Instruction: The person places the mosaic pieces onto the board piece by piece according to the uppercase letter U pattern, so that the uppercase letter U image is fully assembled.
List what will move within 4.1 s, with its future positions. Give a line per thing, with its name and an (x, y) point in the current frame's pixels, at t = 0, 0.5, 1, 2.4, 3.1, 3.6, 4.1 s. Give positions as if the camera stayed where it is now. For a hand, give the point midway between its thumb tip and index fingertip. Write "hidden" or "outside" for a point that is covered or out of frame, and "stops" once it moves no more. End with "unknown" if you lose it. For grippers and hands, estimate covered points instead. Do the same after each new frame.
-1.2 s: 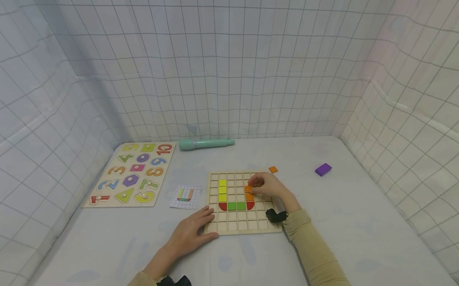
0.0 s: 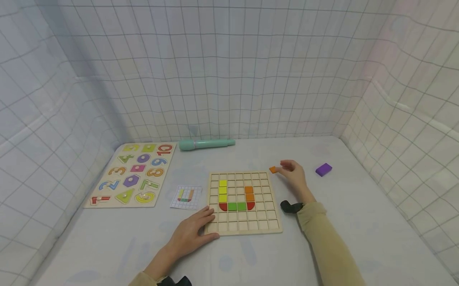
orange square mosaic tile: (273, 169) (273, 169) (274, 169) (268, 159) (251, 166) (247, 179) (247, 181)
right hand: (271, 165) (268, 167) (266, 168) (260, 158) (244, 165) (238, 177) (239, 178)

